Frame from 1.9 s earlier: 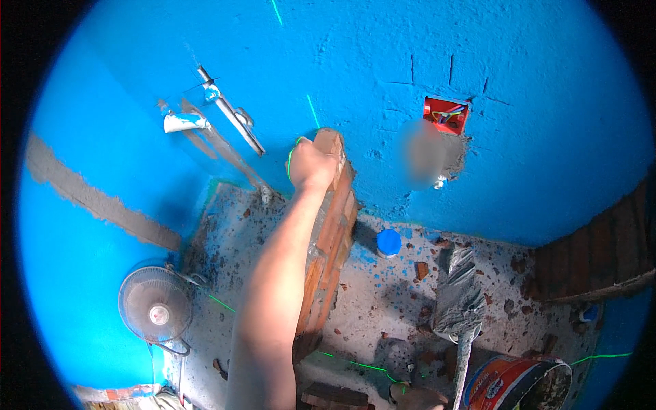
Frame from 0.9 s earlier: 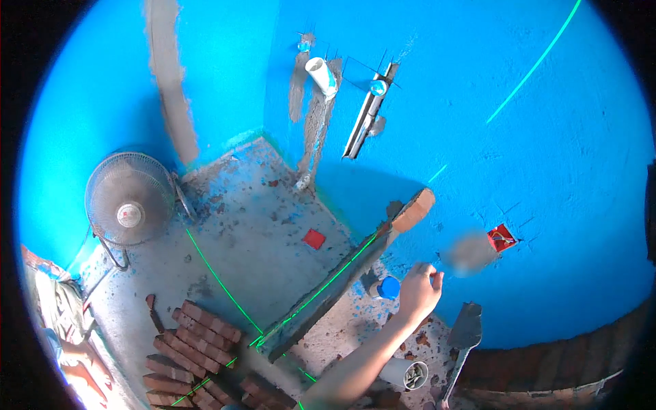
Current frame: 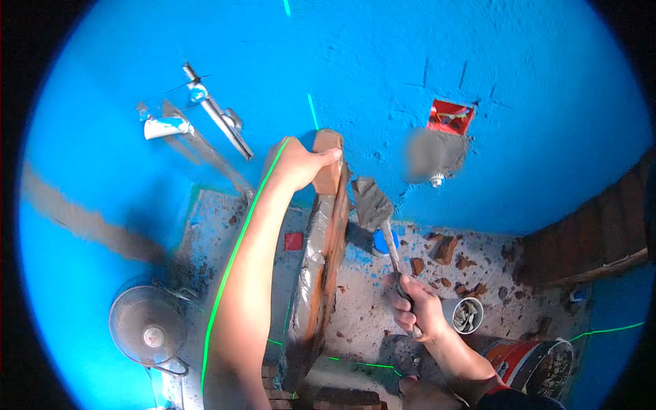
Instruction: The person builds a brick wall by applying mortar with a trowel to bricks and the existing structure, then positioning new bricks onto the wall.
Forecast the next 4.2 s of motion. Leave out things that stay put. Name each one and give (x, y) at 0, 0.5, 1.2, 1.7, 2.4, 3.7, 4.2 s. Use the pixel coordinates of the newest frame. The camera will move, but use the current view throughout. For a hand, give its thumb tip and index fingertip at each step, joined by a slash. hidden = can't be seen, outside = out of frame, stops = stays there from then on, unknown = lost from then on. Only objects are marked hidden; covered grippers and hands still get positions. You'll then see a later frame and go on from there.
metal brick trowel: (387, 234) (372, 231) (379, 210) (390, 213) (366, 211) (452, 299) (572, 391)
left hand: (338, 161)/(301, 168) (329, 167)/(309, 173) (330, 168)/(321, 167) (331, 168)/(322, 166) (330, 166)/(318, 164) outside outside
right hand: (408, 277)/(389, 281) (390, 279)/(371, 282) (394, 270)/(381, 270) (403, 261)/(387, 273) (363, 235)/(352, 251) (471, 350)/(457, 368) outside

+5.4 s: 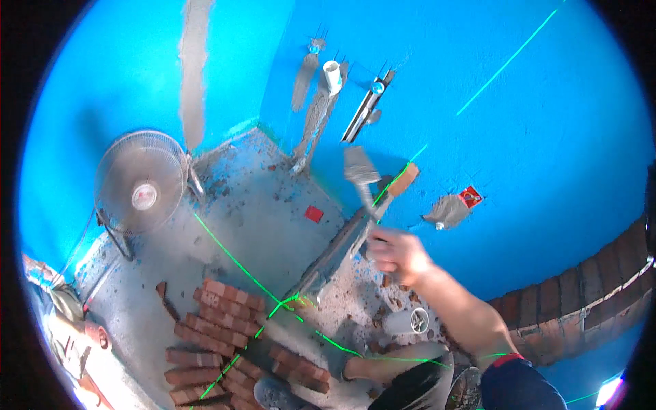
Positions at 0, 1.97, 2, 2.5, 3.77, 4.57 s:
metal brick trowel: (367, 197) (399, 188) (387, 189) (391, 167) hidden hidden
left hand: outside outside/(352, 397) outside/(353, 398) outside/(355, 409) (254, 303)/(280, 303) (236, 391)/(229, 383)
right hand: (376, 232)/(382, 241) (366, 188)/(363, 191) (368, 186)/(365, 189) (361, 182)/(363, 184) outside unknown

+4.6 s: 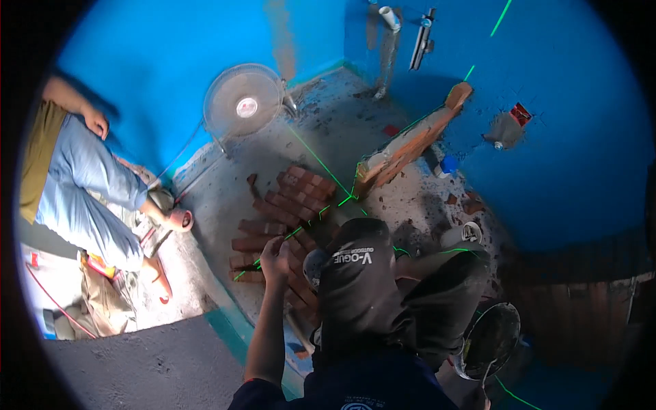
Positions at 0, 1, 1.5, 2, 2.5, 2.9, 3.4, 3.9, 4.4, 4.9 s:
metal brick trowel: hidden (486, 361) (452, 385) (458, 408) (473, 227) (438, 204) (433, 193) (442, 223) (530, 257) (557, 238)
yellow-green bucket handle: (464, 349) (464, 349) (464, 349) (464, 349) (464, 349) (453, 358) (509, 379) (498, 388) stops
left hand: (286, 245)/(283, 239) (327, 117)/(324, 120) (375, 215)/(376, 214) (389, 219)/(391, 216) (461, 265)/(462, 264) (423, 249)/(430, 244) (414, 244)/(417, 240) (442, 283)/(449, 273) (342, 192)/(332, 188) (269, 248)/(266, 249)

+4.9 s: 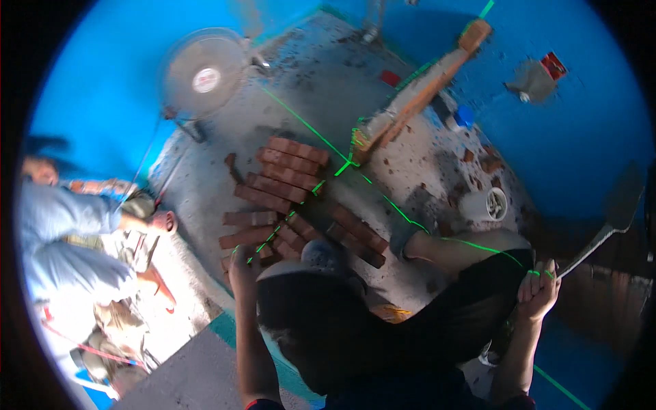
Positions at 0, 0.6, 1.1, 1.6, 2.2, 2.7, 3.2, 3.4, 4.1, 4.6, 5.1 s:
metal brick trowel: (603, 234) (604, 230) (585, 219) (568, 216) (557, 337) (497, 362) (491, 351) (509, 346) (563, 357) (544, 345) (523, 347)
full red brick: (360, 230) (365, 221) (376, 205) (506, 23) (394, 159) (364, 161) (346, 162) (382, 165) (560, 343) (536, 327) (525, 264)
left hand: (258, 250)/(255, 251) (366, 243)/(370, 215) (351, 220)/(350, 189) (294, 27)/(437, 62) (312, 142)/(335, 98) unknown
right hand: (553, 267)/(545, 281) (538, 284)/(537, 276) (531, 254)/(522, 276) (502, 240)/(495, 243) (538, 370)/(528, 375) (501, 376)/(498, 383) (488, 372)/(478, 382) (501, 371)/(489, 381) (550, 397)/(534, 403) (535, 387)/(545, 381) (515, 376)/(519, 374)

